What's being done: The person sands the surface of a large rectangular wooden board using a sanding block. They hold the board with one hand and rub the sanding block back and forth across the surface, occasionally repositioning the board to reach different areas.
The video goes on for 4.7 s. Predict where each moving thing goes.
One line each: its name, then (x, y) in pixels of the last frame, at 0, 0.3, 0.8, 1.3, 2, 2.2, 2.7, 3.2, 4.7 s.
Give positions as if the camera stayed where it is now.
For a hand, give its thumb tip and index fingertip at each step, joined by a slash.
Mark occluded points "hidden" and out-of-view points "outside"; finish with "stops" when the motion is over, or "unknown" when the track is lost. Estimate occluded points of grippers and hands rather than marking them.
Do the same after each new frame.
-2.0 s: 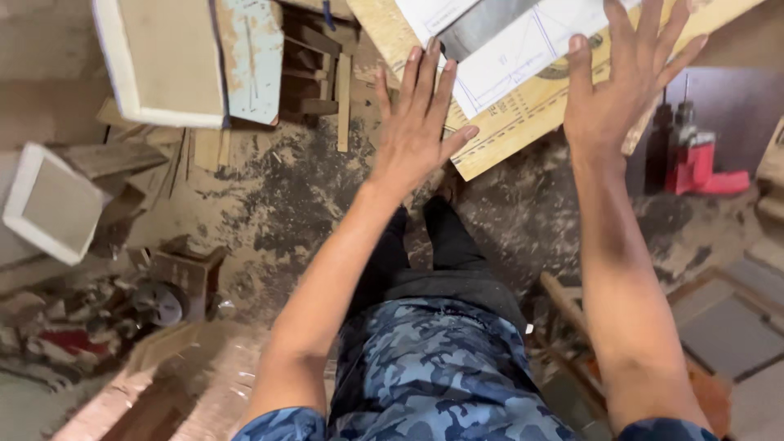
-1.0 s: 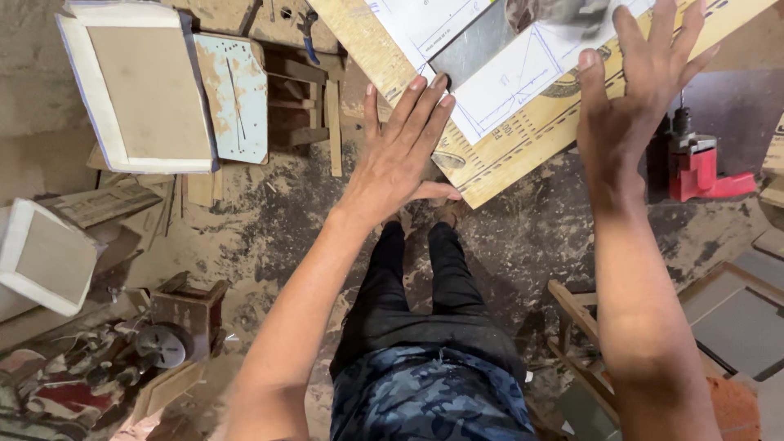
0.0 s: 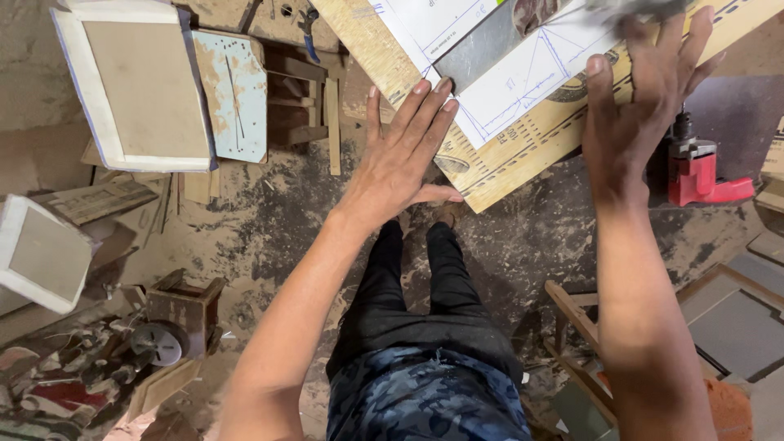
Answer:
plywood board with white paper template: (514, 71) (515, 71) (516, 71) (514, 66) (515, 67) (515, 68) (515, 71) (513, 71) (505, 56)

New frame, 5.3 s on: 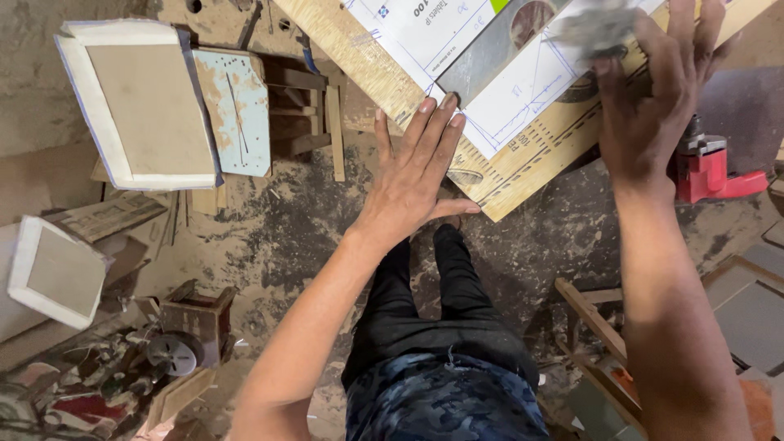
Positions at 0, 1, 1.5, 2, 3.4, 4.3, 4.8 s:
plywood board with white paper template: (510, 74) (507, 72) (503, 58) (497, 48) (512, 37) (505, 28) (492, 41)
left hand: (480, 217)/(454, 118) (479, 213)/(456, 115) (482, 213)/(457, 114) (480, 212)/(455, 109) (482, 210)/(460, 101) (481, 205)/(458, 100) (478, 206)/(444, 106)
right hand: (595, 66)/(628, 33) (610, 71)/(633, 29) (601, 55)/(638, 17) (621, 56)/(636, 26) (620, 33)/(632, 20) (617, 42)/(658, 5) (607, 47)/(629, 4)

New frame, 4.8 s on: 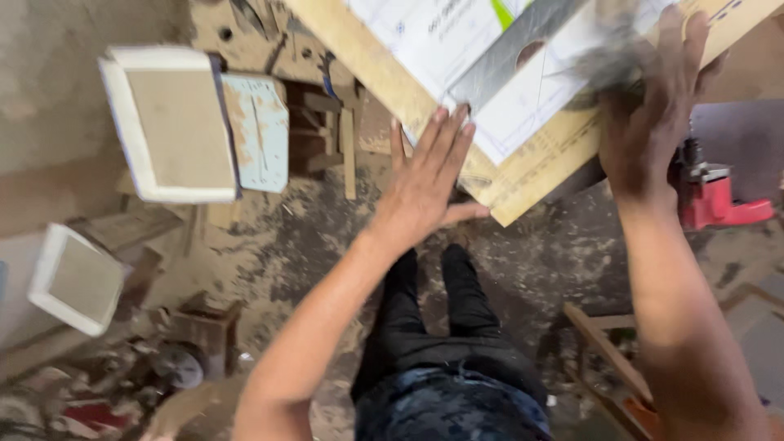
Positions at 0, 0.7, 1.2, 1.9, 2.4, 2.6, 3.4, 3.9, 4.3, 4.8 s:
plywood board with white paper template: (510, 69) (526, 98) (491, 132) (454, 161) (429, 158) (434, 148) (422, 139) (422, 140) (423, 145) (425, 136)
left hand: (489, 218)/(464, 123) (487, 250)/(472, 160) (416, 215)/(410, 201) (376, 251)/(376, 235) (371, 243)/(370, 230) (372, 241)/(370, 228) (370, 240)/(369, 227) (369, 240)/(369, 228) (370, 241)/(369, 228) (376, 250)/(373, 240)
right hand: (611, 81)/(631, 45) (605, 127)/(628, 98) (547, 210)/(558, 186) (670, 105)/(690, 73) unknown

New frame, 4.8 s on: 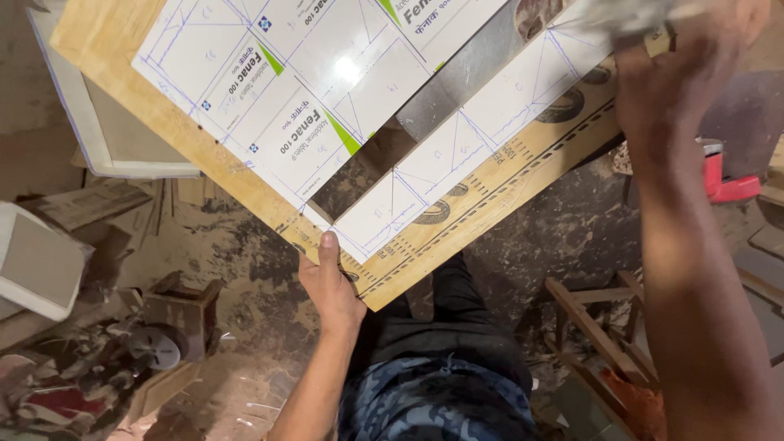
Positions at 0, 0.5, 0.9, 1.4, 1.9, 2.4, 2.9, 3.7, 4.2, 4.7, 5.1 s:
right hand: (639, 41)/(669, 16) (630, 36)/outside (634, 33)/outside (638, 33)/(688, 8) (653, 18)/outside outside (638, 13)/outside (646, 2)/outside outside outside outside

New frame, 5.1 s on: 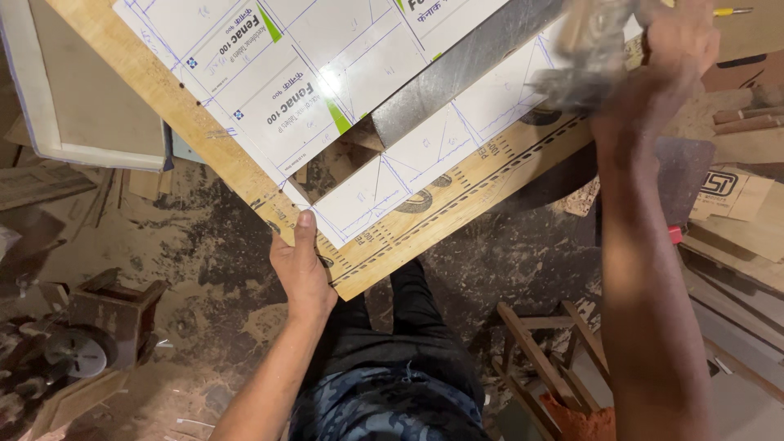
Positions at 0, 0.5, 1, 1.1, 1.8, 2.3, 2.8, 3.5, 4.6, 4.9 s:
plywood board with white paper template: (358, 96) (364, 99) (361, 111) (352, 114) (511, 103) (524, 119) (521, 109) (523, 103) (483, 64) (476, 65)
left hand: (303, 216)/(306, 203) (305, 210)/(308, 198) (300, 225)/(303, 213) (293, 228)/(296, 219) (448, 202)/(494, 95) (429, 184)/(504, 89) (430, 184)/(507, 89) (432, 185)/(508, 92) (434, 195)/(505, 94) (433, 192)/(503, 92)
right hand: (642, 31)/(640, 21) (676, 34)/(688, 7) (611, 72)/(618, 51) (608, 92)/(608, 67) (549, 152)/(566, 140) (552, 145)/(553, 120) (548, 141)/(551, 120) stops

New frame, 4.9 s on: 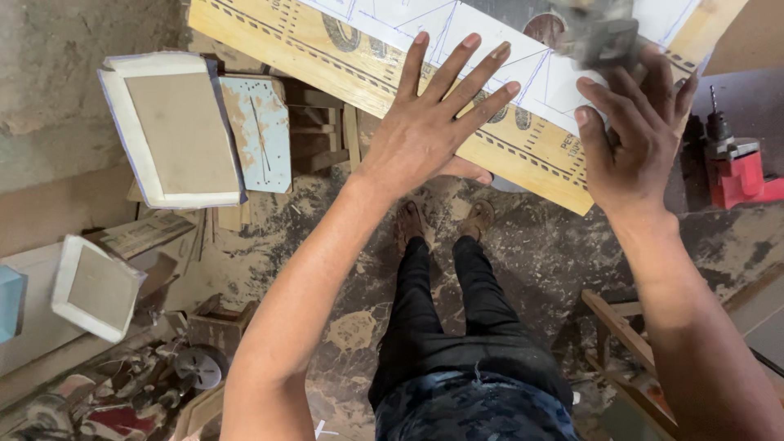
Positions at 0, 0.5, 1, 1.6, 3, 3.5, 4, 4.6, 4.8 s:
plywood board with white paper template: (490, 64) (491, 60) (496, 66) (505, 60) (541, 39) (544, 47) (538, 50) (523, 45) (473, 59)
small white-faced wood offcut: hidden hidden hidden hidden hidden hidden hidden (440, 179) (331, 186)
left hand: (472, 192)/(520, 84) (475, 192)/(522, 82) (473, 189)/(527, 84) (473, 190)/(524, 81) (480, 180)/(525, 75) (478, 179)/(530, 79) (483, 181)/(534, 78) (507, 203)/(540, 113) (540, 208)/(571, 118)
right hand: (582, 114)/(584, 95) (584, 106)/(588, 86) (588, 109)/(587, 95) (590, 108)/(588, 94) (591, 106)/(587, 87) (590, 106)/(588, 94) (584, 106)/(591, 86) (457, 193)/(456, 161) (333, 186)/(328, 161)

